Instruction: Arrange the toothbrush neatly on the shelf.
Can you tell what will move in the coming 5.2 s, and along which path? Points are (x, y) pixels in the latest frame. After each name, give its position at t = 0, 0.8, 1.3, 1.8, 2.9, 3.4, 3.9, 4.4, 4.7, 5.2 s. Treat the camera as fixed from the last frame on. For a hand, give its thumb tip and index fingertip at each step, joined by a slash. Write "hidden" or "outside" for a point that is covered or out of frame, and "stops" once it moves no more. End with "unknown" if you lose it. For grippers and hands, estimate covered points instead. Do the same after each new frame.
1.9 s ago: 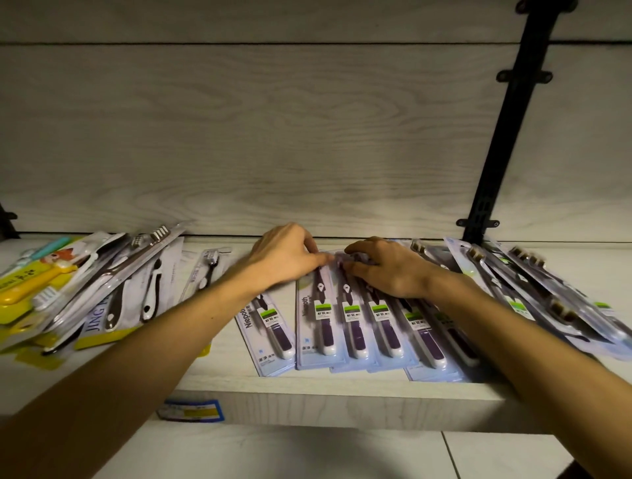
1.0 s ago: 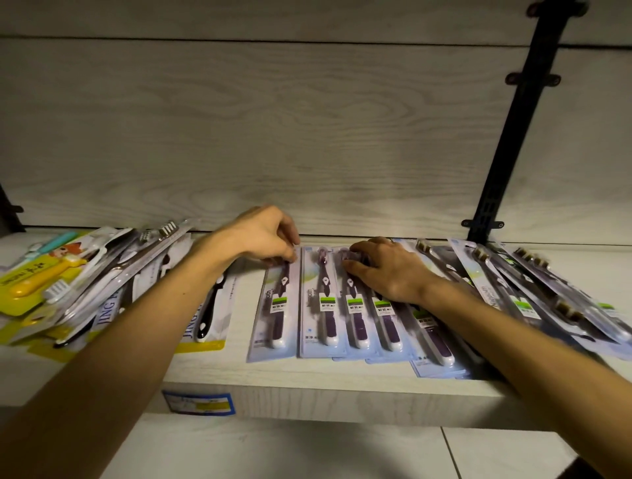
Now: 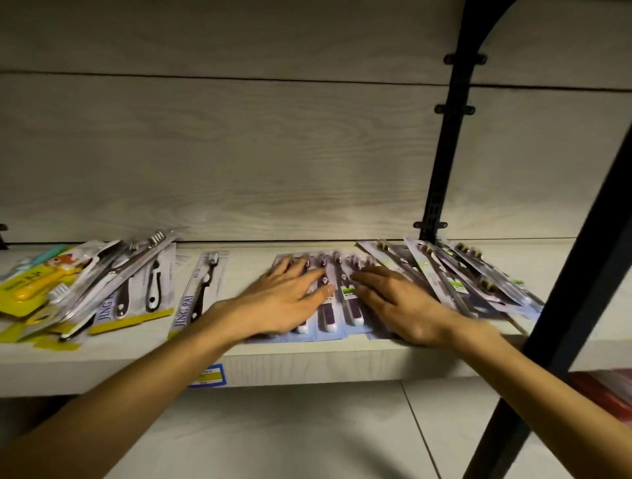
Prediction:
purple toothbrush pack: (276, 296) (275, 290) (263, 290) (247, 300) stops
brown JING PAI toothbrush pack: (114, 279) (114, 279) (114, 279) (114, 279) (173, 283) (209, 286) (236, 302) (225, 300) (220, 286) (220, 287)
brown JING PAI toothbrush pack: hidden hidden hidden hidden (140, 295) (140, 295) (167, 302) (171, 303) (186, 301) (196, 302)
black-and-white JING PAI toothbrush pack: (79, 281) (79, 281) (79, 281) (79, 281) (92, 291) (110, 287) (99, 290) (60, 290) (55, 288) (66, 291)
left hand: (333, 286)/(325, 262) (329, 316)/(326, 282) (305, 316)/(308, 277) (105, 245)/(116, 239) (117, 251)/(136, 249) (165, 237)/(176, 235) (195, 257)/(193, 254) (185, 250)/(187, 247) (187, 245)/(193, 245) (173, 254)/(180, 252)
right hand: (358, 287)/(349, 276) (344, 302)/(342, 281) (330, 283)/(342, 303) (131, 278)/(156, 258) (154, 264)/(176, 259) (185, 245)/(199, 243) (222, 252)/(221, 245) (206, 251)/(210, 248) (212, 234)/(211, 230) (207, 234)/(209, 231)

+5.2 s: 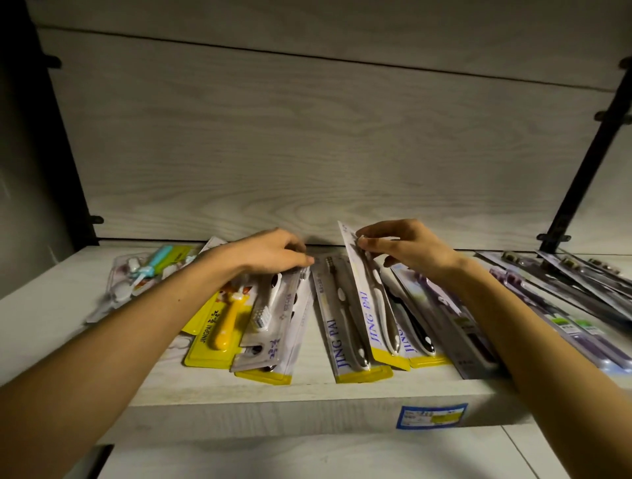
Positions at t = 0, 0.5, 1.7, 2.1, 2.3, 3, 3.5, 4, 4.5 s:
brown JING PAI toothbrush pack: (376, 301) (388, 309) (409, 276) (329, 281) (311, 295) (327, 300) (292, 311) (288, 310) (285, 302)
brown JING PAI toothbrush pack: (346, 316) (346, 316) (357, 277) (281, 286) (274, 294) (272, 308) (250, 313) (251, 314) (240, 313)
black-and-white JING PAI toothbrush pack: (270, 309) (282, 316) (292, 354) (292, 354) (292, 354) (292, 354) (292, 354) (292, 354) (276, 332)
left hand: (311, 261)/(307, 258) (298, 294)/(315, 257) (344, 222)/(344, 212) (282, 239)/(282, 229) (284, 242)/(281, 238) (288, 247)/(282, 242) (289, 253)/(284, 238) (291, 256)/(293, 252) (280, 244)/(277, 241)
right hand: (362, 241)/(356, 236) (358, 251)/(355, 239) (391, 223)/(385, 221) (315, 227)/(317, 226) (299, 237)/(303, 240) (312, 255)/(313, 247) (314, 253)/(305, 240) (322, 256)/(313, 246) (290, 263)/(304, 263)

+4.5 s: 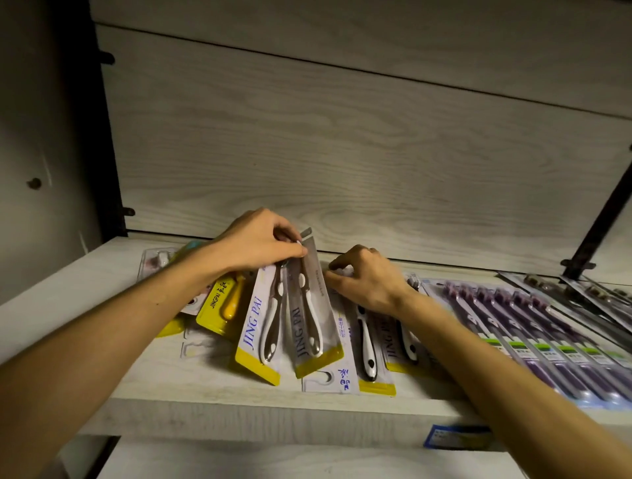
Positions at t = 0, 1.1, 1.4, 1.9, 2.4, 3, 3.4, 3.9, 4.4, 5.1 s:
brown JING PAI toothbrush pack: (310, 308) (281, 306) (296, 315) (328, 343) (337, 326) (347, 334) (332, 322) (332, 323) (337, 335) (365, 334)
brown JING PAI toothbrush pack: (269, 316) (235, 299) (236, 302) (236, 314) (228, 319) (232, 328) stops
black-and-white JING PAI toothbrush pack: (334, 341) (301, 428) (385, 350) (406, 321) (431, 330) (432, 332) (375, 328) (363, 327) (383, 339) (383, 339)
black-and-white JING PAI toothbrush pack: (366, 341) (366, 341) (366, 341) (366, 341) (366, 341) (366, 341) (366, 341) (366, 341) (366, 341) (381, 336)
black-and-white JING PAI toothbrush pack: (405, 338) (405, 338) (405, 338) (405, 338) (405, 338) (405, 338) (405, 338) (405, 338) (405, 338) (403, 324)
left hand: (309, 250)/(306, 246) (284, 236)/(287, 228) (300, 235)/(300, 226) (326, 251)/(328, 235) (333, 268)/(324, 260) (339, 266)/(331, 257) (331, 260)/(323, 255) (324, 258)/(320, 254) (331, 271)/(330, 250) (368, 280)/(363, 263)
right hand: (318, 270)/(328, 271) (311, 350)/(317, 326) (395, 283)/(379, 269) (438, 298)/(411, 288) (390, 270)/(367, 260) (373, 274)/(365, 257) (347, 268)/(343, 251) (337, 266)/(338, 255) (383, 278)/(379, 260) (393, 281)/(391, 264)

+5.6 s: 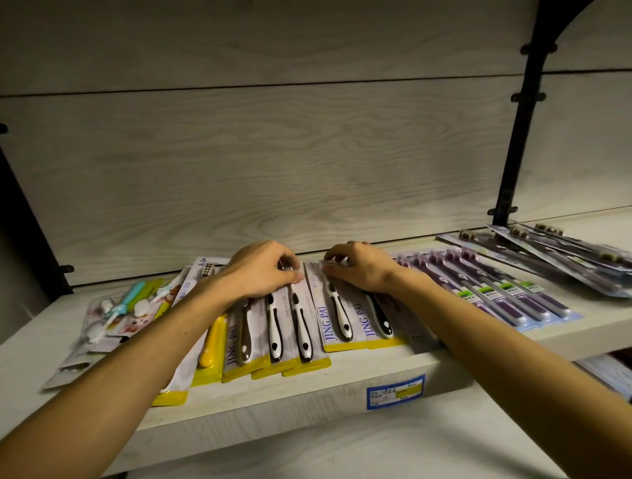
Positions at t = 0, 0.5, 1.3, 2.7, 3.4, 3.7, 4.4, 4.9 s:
brown JING PAI toothbrush pack: (245, 330) (245, 330) (245, 330) (246, 320) (277, 319) (273, 323) (260, 334) (273, 329)
brown JING PAI toothbrush pack: (183, 360) (183, 360) (183, 360) (202, 332) (241, 330) (245, 324) (229, 337) (246, 330)
black-and-white JING PAI toothbrush pack: (300, 321) (311, 322) (322, 323) (287, 330) stops
black-and-white JING PAI toothbrush pack: (338, 308) (335, 315) (346, 313) (319, 327) stops
left hand: (305, 274)/(300, 268) (316, 273)/(311, 267) (325, 250)/(323, 255) (225, 281)/(226, 271) (254, 277)/(251, 270) (252, 272)/(244, 268) (246, 285)/(237, 279) (260, 279)/(248, 276)
right hand: (324, 266)/(325, 259) (320, 268)/(321, 259) (346, 257)/(333, 248) (265, 273)/(261, 256) (266, 273)/(264, 269) (262, 268)/(260, 266) (258, 284)/(255, 275) (267, 282)/(264, 265)

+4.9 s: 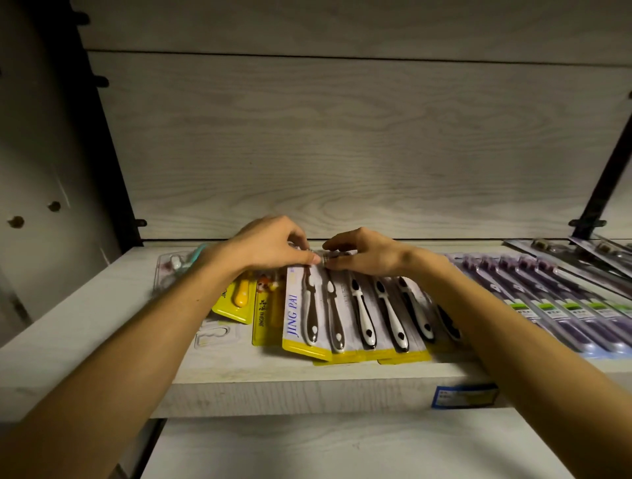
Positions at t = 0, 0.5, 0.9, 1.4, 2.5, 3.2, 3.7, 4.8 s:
yellow children's toothbrush pack: (239, 292) (239, 292) (225, 286) (207, 291) (237, 301) (240, 309) stops
white children's toothbrush pack: (202, 282) (202, 282) (202, 282) (202, 282) (202, 282) (198, 275) (195, 271) (240, 247)
left hand: (322, 259)/(308, 254) (290, 232)/(295, 228) (251, 259)/(257, 244) (239, 256)/(249, 249) (243, 259)/(248, 252) (223, 258)/(211, 255) (217, 253)/(209, 251) (186, 223)/(185, 225)
right hand: (327, 262)/(323, 245) (317, 245)/(309, 232) (273, 263)/(276, 256) (266, 262)/(274, 255) (265, 261)/(275, 262) (262, 266)/(267, 262) (261, 257)/(267, 253) (273, 243)/(270, 230)

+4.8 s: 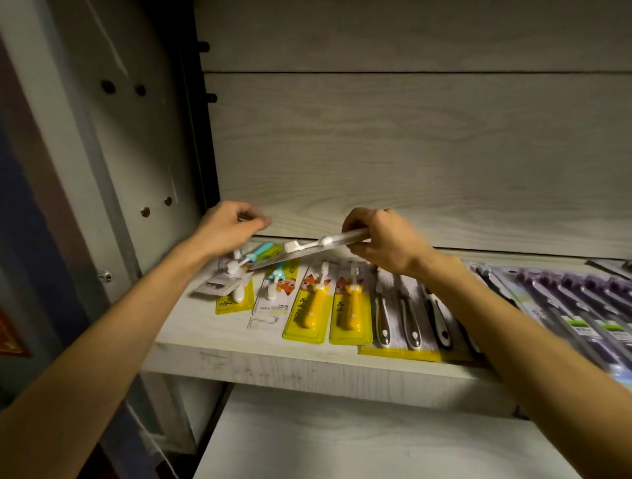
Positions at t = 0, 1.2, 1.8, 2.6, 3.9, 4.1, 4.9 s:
white children's toothbrush pack: (311, 247) (268, 247) (267, 276) (248, 273) (240, 260) (245, 259) (254, 272)
teal children's toothbrush pack: (247, 261) (215, 229) (252, 243) (239, 246) (230, 243) (231, 243) (248, 248)
teal children's toothbrush pack: (275, 286) (275, 286) (275, 286) (268, 288) (284, 258) (295, 279) (275, 293)
left hand: (271, 222)/(269, 223) (227, 255)/(211, 237) (256, 265)/(249, 245) (254, 267)/(244, 238) (242, 260)/(226, 241) (241, 261)/(228, 242) (259, 270)/(245, 246)
right hand: (348, 244)/(345, 232) (263, 279)/(288, 286) (294, 246)/(295, 237) (287, 262)/(274, 242) (294, 253)/(299, 250) (344, 258)/(334, 248) (292, 274)/(301, 267)

